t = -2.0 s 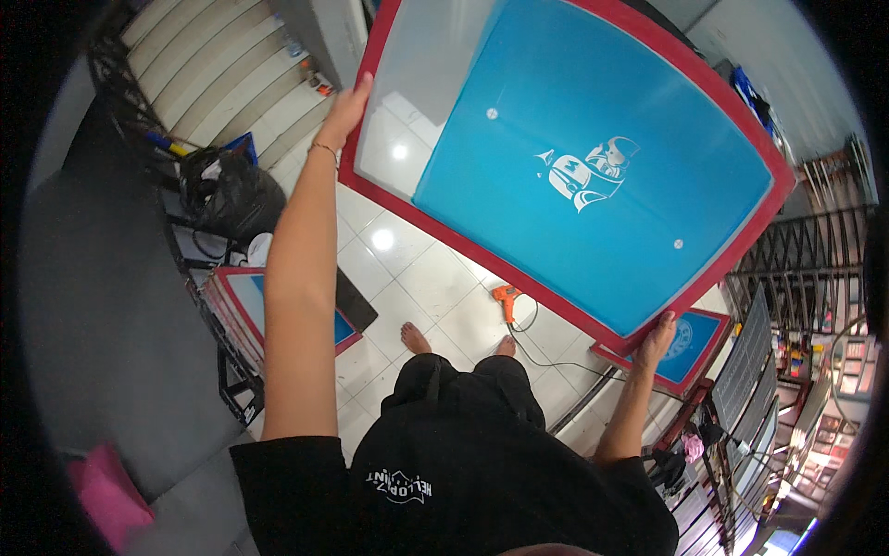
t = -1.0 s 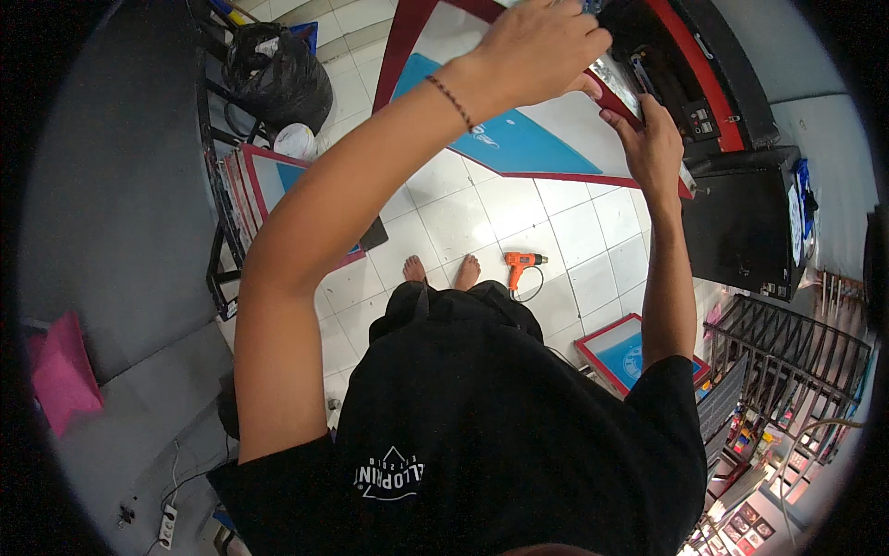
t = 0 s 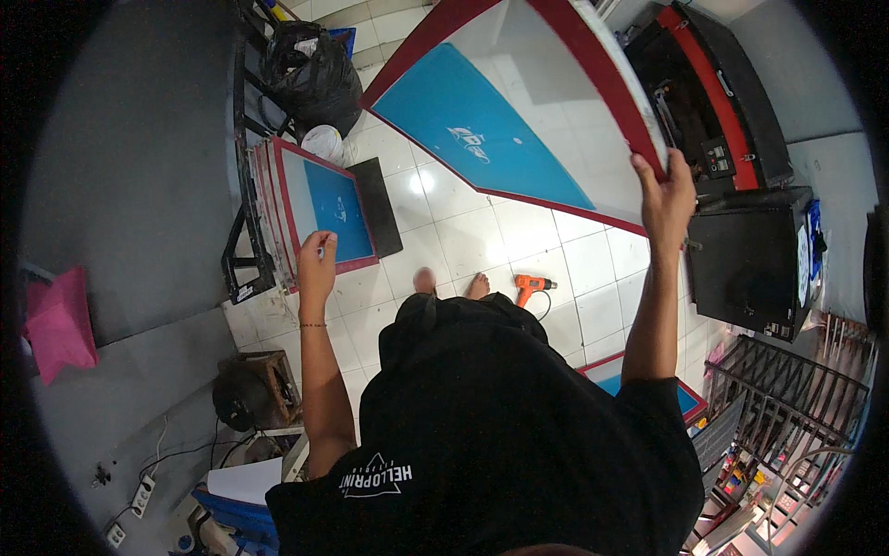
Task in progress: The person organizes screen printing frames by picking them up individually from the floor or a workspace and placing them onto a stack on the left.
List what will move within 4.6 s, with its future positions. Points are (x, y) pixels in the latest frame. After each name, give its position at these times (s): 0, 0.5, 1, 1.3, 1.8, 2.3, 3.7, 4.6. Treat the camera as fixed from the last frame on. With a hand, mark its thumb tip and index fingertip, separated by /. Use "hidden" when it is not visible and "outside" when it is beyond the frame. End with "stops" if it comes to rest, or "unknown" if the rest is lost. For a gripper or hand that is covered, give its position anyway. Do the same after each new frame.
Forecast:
red screen printing frame with scooter graphic: (517, 128) (505, 131) (506, 140) (495, 154) (483, 148) (476, 133) (332, 199) (324, 210)
left hand: (333, 235)/(332, 235) (345, 234)/(343, 234) (369, 208)/(366, 205) (489, 108)/(460, 69) (444, 134)/(394, 123) (418, 128)/(373, 130) (305, 200)/(296, 213) (291, 211)/(280, 212)
right hand: (633, 155)/(657, 159) (601, 165)/(633, 164) (591, 148)/(624, 144) (512, 109)/(536, 80) (616, 189)/(636, 162) (537, 279)/(544, 270) (540, 340)/(551, 338) (528, 341)/(538, 343)

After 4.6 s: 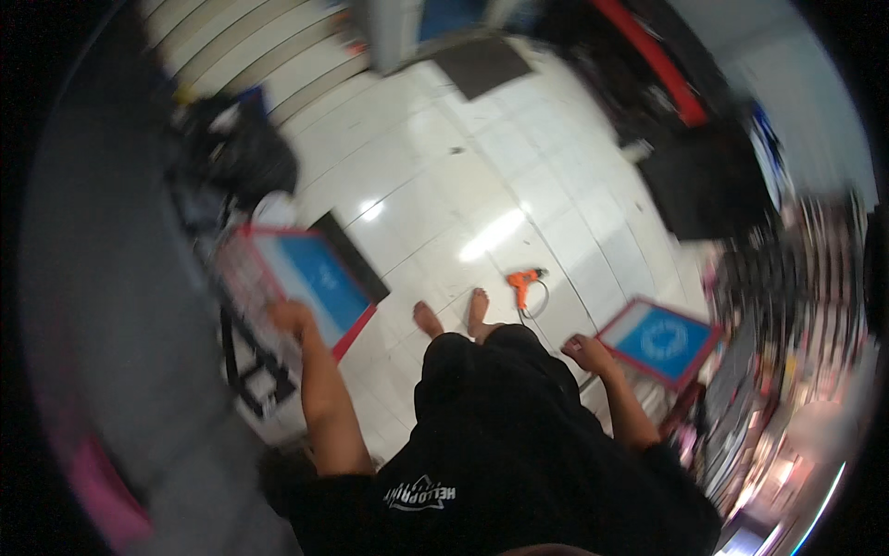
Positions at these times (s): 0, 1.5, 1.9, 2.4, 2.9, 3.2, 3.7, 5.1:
red screen printing frame with scooter graphic: (311, 286) (332, 300) stops
red screen printing frame with ring logo: (661, 341) (681, 337) (696, 303) (661, 210) (615, 164) (579, 176) (548, 182) (560, 164)
left hand: (283, 301)/(272, 306) (482, 359)/(472, 357) (517, 292)/(507, 289) (481, 114)/(467, 128) (582, 110)/(533, 89) (620, 153)/(585, 119) (616, 155)/(598, 120) (406, 378)/(405, 387)
right hand: (562, 349)/(570, 346) (681, 360)/(682, 370) (703, 350)/(704, 361) (734, 361)/(730, 347) (698, 278)/(704, 268) (715, 236)/(728, 207) (622, 161)/(640, 137) (660, 126)/(673, 98)

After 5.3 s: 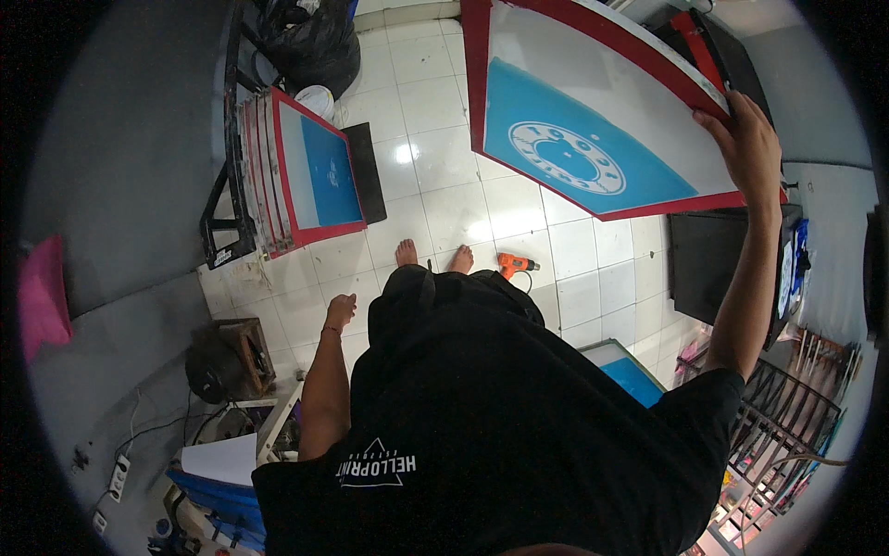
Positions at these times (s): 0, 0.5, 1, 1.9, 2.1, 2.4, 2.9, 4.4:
red screen printing frame with ring logo: (590, 128) (585, 138) (586, 147) (590, 147) (591, 147) (592, 144) (605, 141) (625, 140)
left hand: (356, 293)/(355, 305) (360, 279)/(362, 289) (355, 286)/(356, 297) (360, 281)/(360, 292) (359, 280)/(360, 291) (329, 280)/(325, 287) (264, 266)/(241, 260) (256, 256)/(239, 249)
right hand: (701, 114)/(722, 97) (683, 125)/(710, 125) (669, 144)/(692, 141) (674, 145)/(698, 144) (678, 144)/(702, 142) (683, 141)/(706, 137) (724, 137)/(745, 135) (792, 141)/(802, 138)

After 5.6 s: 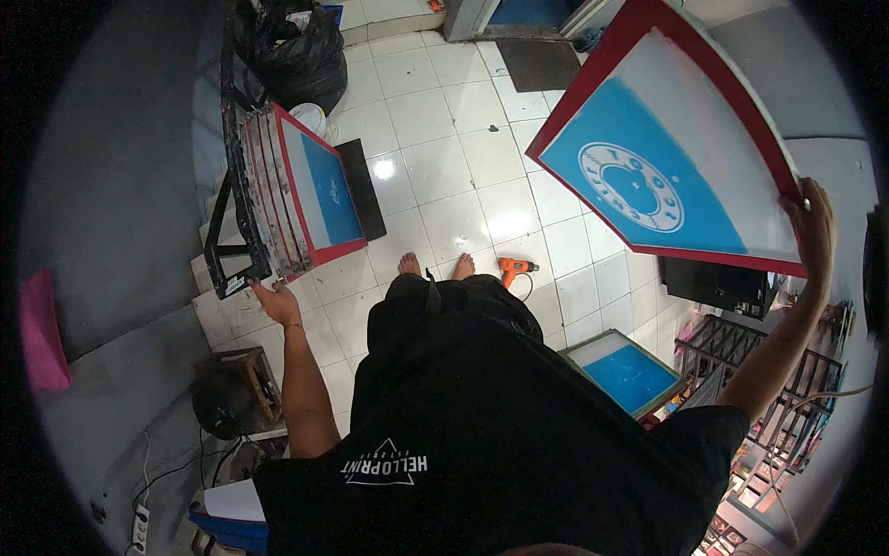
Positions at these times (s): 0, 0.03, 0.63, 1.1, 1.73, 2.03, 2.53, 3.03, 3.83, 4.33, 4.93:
red screen printing frame with ring logo: (656, 164) (655, 165) (660, 171) (671, 176) (677, 163) (692, 150) (692, 129) (657, 139) (632, 148) (605, 140) (554, 135)
left hand: (273, 284)/(253, 279) (274, 285)/(253, 280) (272, 281)/(252, 278) (343, 158)/(322, 134) (684, 122)/(663, 84) (682, 129)/(654, 88) (689, 109)/(662, 71) (649, 116)/(621, 89) (608, 135)/(579, 114) (588, 133)/(556, 122) (532, 137)/(501, 133)
right hand: (797, 199)/(804, 185) (794, 198)/(801, 183) (787, 185)/(797, 168) (782, 181)/(793, 169) (734, 233)/(756, 216) (573, 305)/(578, 303) (578, 320)/(580, 321) (562, 327)/(561, 331) (566, 328)/(565, 331) (565, 331)/(565, 334) (570, 325)/(569, 329)

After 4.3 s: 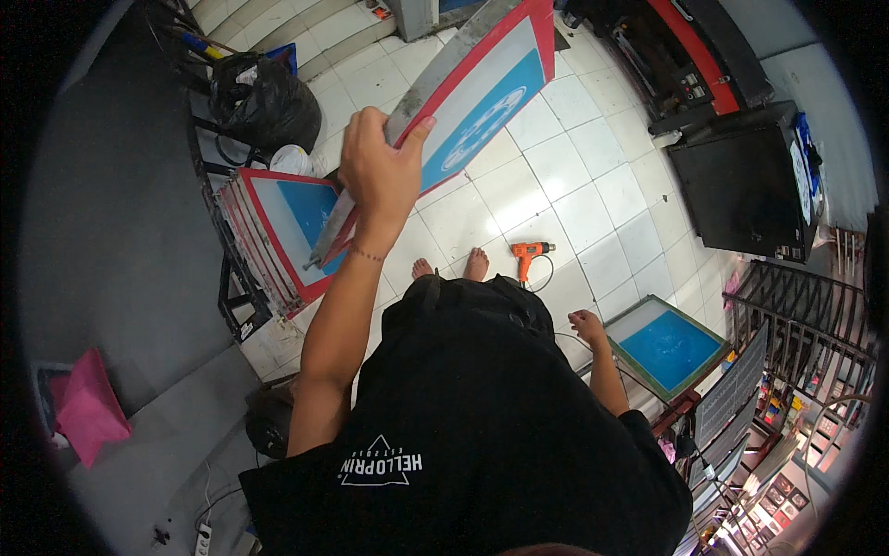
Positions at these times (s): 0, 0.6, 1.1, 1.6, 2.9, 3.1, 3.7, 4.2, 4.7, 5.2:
red screen printing frame with ring logo: (458, 120) (431, 132) (435, 127) (411, 130) (313, 220) (311, 219) (313, 225) (315, 220) (324, 222) (324, 222)
left hand: (431, 123)/(389, 130) (402, 145)/(370, 154) (393, 139)/(363, 151) (380, 154)/(354, 169) (282, 219)/(279, 230) (280, 217)/(279, 228) (281, 219)/(278, 229) (283, 212)/(272, 216) (414, 271)/(404, 269) (414, 313)/(404, 319)
right hand: (567, 316)/(570, 319) (570, 309)/(573, 313) (567, 303)/(570, 305) (568, 304)/(571, 308) (578, 327)/(583, 327) (573, 327)/(579, 328) (564, 342)/(570, 343) (553, 350)/(561, 354) (624, 365)/(626, 370) (670, 384)/(676, 393)

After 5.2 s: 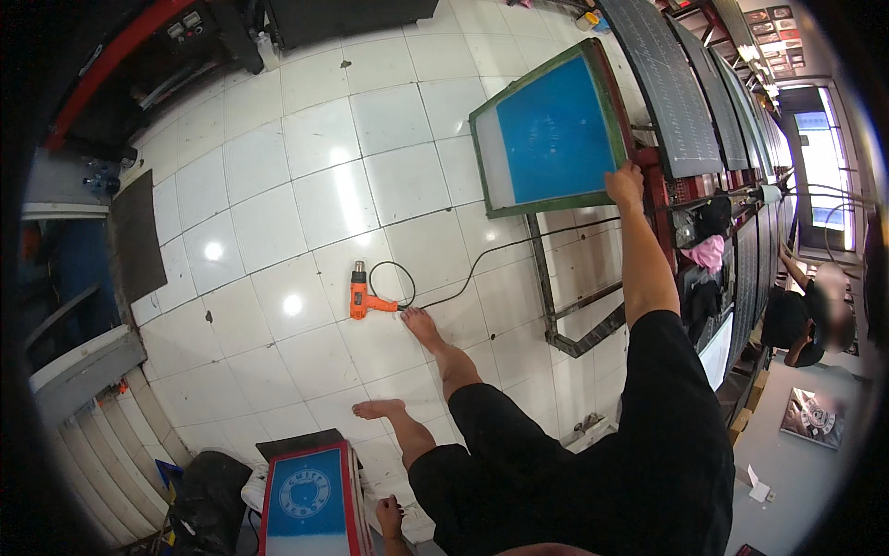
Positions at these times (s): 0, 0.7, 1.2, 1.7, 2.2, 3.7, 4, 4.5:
green screen printing frame: (550, 135) (496, 130) (216, 216) (114, 468) (147, 490) (164, 459) stops
left hand: (391, 495)/(396, 503) (366, 468)/(371, 475) (122, 452)/(128, 433) unknown
right hand: (607, 173)/(625, 167) (565, 160)/(586, 167) (662, 387)/(623, 333) (279, 402)/(282, 334) outside/(168, 520) (155, 535)/(131, 518) (159, 541)/(135, 522) (159, 543)/(135, 527)

